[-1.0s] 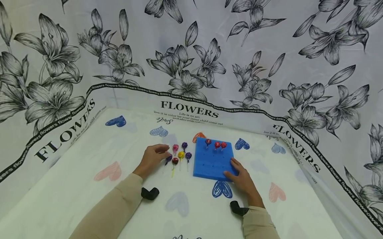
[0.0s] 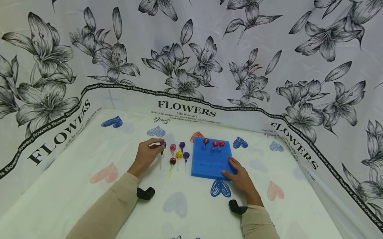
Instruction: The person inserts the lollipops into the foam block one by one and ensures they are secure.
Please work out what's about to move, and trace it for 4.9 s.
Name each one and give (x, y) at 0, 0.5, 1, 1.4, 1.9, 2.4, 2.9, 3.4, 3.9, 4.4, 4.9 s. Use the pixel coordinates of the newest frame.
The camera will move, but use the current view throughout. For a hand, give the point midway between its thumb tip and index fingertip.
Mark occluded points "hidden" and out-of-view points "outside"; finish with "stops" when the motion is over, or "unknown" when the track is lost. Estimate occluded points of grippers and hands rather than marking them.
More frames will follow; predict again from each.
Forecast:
purple lollipop: (163, 144) (168, 139) (195, 132) (211, 126) (222, 131) (223, 134) (224, 141) (224, 146) (225, 146) (224, 149) (224, 150)
left hand: (160, 145) (164, 139) (192, 131) (207, 126) (219, 130) (221, 133) (222, 140) (223, 145) stops

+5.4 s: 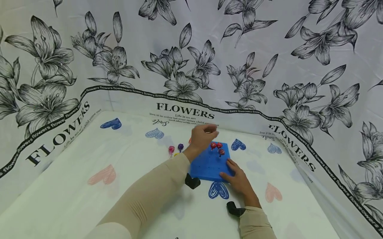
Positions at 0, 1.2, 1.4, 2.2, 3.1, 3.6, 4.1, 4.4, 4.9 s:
pink lollipop: (171, 149) (171, 149) (171, 149) (172, 148) (168, 140) (174, 132) (190, 124) (201, 124) (209, 135)
left hand: (214, 130) (167, 133) (166, 137) (168, 144) (165, 137) (170, 132) (187, 123) (197, 123) (206, 133)

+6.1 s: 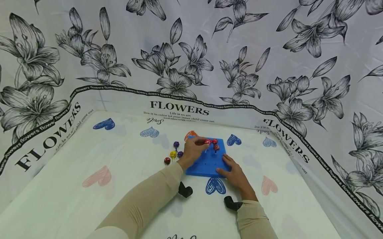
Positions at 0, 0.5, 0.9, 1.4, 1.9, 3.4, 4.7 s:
left hand: (204, 142) (205, 143) (204, 145) (205, 144) (198, 131) (171, 137) (171, 137)

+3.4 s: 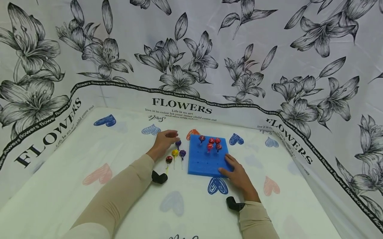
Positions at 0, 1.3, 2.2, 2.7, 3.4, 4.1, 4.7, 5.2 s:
purple lollipop: (178, 143) (177, 137) (184, 120) (196, 119) (201, 135) (200, 142) stops
left hand: (173, 135) (173, 135) (182, 119) (194, 119) (198, 134) (198, 142) (198, 145) (197, 142)

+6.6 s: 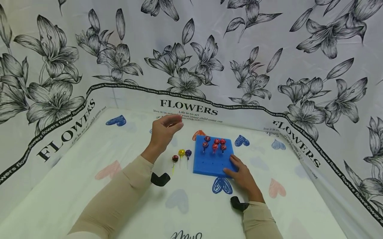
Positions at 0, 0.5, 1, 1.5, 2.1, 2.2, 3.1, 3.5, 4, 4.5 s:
dark red lollipop with yellow stick: (175, 158) (175, 158) (175, 158) (175, 158) (176, 156) (176, 156) (174, 144) (176, 143) (184, 134) (201, 127)
left hand: (177, 121) (174, 141) (172, 147) (172, 152) (174, 157) (175, 157) (172, 145) (174, 143) (182, 134) (199, 127)

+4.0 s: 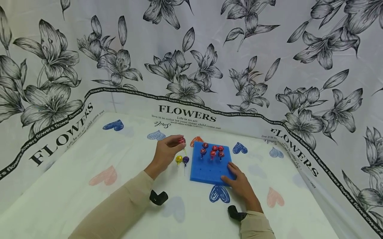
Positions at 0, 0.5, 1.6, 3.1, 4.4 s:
dark red lollipop with yellow stick: (182, 141) (200, 134) (224, 148) (223, 160) hidden
left hand: (180, 141) (198, 133) (223, 147) (222, 160) (222, 158)

